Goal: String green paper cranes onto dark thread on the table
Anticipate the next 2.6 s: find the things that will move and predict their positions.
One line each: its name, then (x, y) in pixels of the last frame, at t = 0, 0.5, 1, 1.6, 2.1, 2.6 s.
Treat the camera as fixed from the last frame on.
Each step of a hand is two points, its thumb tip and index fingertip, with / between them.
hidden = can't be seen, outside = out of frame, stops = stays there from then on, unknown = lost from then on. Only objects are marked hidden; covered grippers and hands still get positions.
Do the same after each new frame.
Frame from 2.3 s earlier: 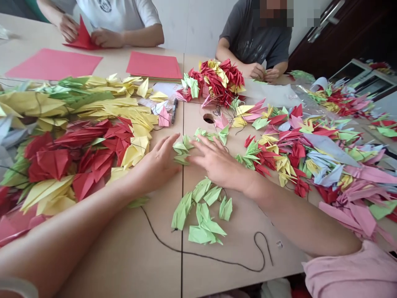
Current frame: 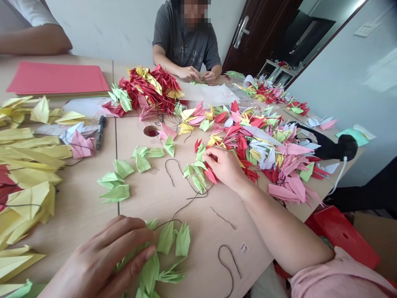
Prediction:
bunch of green paper cranes: hidden hidden (157, 255) (150, 266) stops
small green paper crane: (202, 152) (212, 144) (198, 146) (150, 173) stops
short thread scrap: (223, 218) (223, 218) (223, 218) (223, 218) (223, 218) (215, 214)
right hand: (206, 155)/(203, 156) (214, 142)/(213, 146) (202, 138)/(202, 142) (155, 164)/(156, 168) (170, 139)/(168, 142) (227, 221)/(222, 223)

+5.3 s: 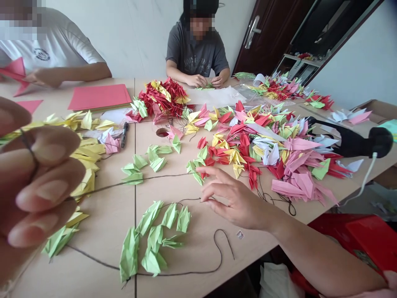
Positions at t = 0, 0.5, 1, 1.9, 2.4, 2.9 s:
long dark thread: (163, 274) (163, 274) (163, 274) hidden hidden outside
green paper crane: (60, 240) (60, 240) (60, 240) (60, 240) (72, 259) (86, 263)
dark thread piece: (140, 180) (155, 171) (210, 173) stops
right hand: (207, 201)/(203, 207) (220, 164)/(218, 165) (246, 170)/(244, 166) unknown

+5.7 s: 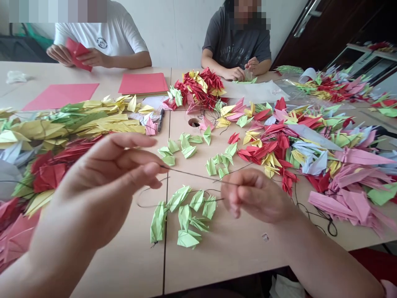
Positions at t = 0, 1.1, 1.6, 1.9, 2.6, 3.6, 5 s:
long dark thread: (195, 175) (198, 229) (192, 229) (185, 229) (204, 258) stops
bunch of green paper cranes: (185, 215) (185, 215) (185, 215) (185, 215) (185, 215) (193, 195) (189, 189)
left hand: (152, 166)/(147, 143) (166, 270)/(177, 272) outside unknown
right hand: (237, 195)/(233, 209) (241, 267)/(226, 256) (205, 283)/(175, 219) (276, 273)/(266, 282) (230, 195)/(236, 202) (216, 194)/(208, 180) (204, 188)/(205, 187)

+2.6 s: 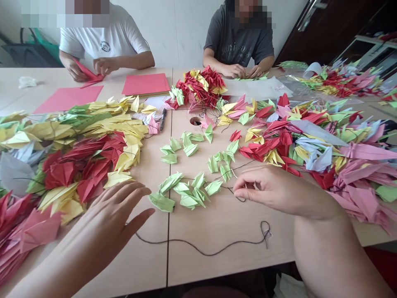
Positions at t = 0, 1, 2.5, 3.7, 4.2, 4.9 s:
bunch of green paper cranes: (185, 193) (196, 190) (193, 185) (189, 192) stops
left hand: (154, 213)/(151, 193) (191, 208)/(197, 185) (194, 197)/(198, 186) (94, 111)/outside unknown
right hand: (231, 190)/(237, 197) (218, 190)/(209, 176) (206, 184)/(207, 184) (221, 172)/(215, 167) (223, 172)/(216, 167) (220, 179)/(212, 173)

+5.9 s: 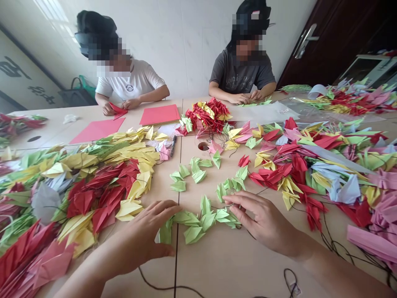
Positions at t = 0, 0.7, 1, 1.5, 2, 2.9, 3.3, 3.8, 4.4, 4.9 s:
bunch of green paper cranes: (198, 222) (200, 222) (201, 221) (201, 222) (204, 222) (204, 225) (205, 220) (212, 213) (214, 214) (224, 223)
left hand: (170, 247)/(184, 208) (173, 234)/(183, 208) (173, 227)/(180, 205) (166, 220)/(181, 200) (186, 235)/(194, 208) (199, 237)/(204, 227) (201, 232)/(196, 227) (211, 224)/(207, 216) (208, 227)/(202, 222) (222, 229)/(225, 215)
right hand: (232, 206)/(221, 201) (231, 210)/(223, 210) (234, 208)/(222, 209) (234, 209)/(222, 210) (228, 219)/(220, 211) (218, 231)/(207, 224) (223, 217)/(218, 213) (229, 205)/(224, 200) (252, 200)/(246, 197) (252, 230)/(247, 220)

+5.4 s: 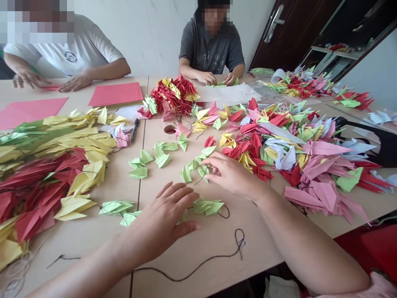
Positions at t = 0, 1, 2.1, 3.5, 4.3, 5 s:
bunch of green paper cranes: (189, 209) (172, 213) (182, 209) (183, 209) (168, 219) (171, 216)
left hand: (199, 222)/(200, 197) (22, 81)/(30, 74) (175, 216)/(187, 200) (182, 217)/(187, 206) (136, 220)/(140, 198) (186, 206)/(189, 206)
right hand: (207, 175)/(201, 167) (202, 178)/(195, 171) (197, 218)/(186, 199) (202, 212)/(193, 204) (193, 190)/(188, 185) (195, 209)/(187, 226)

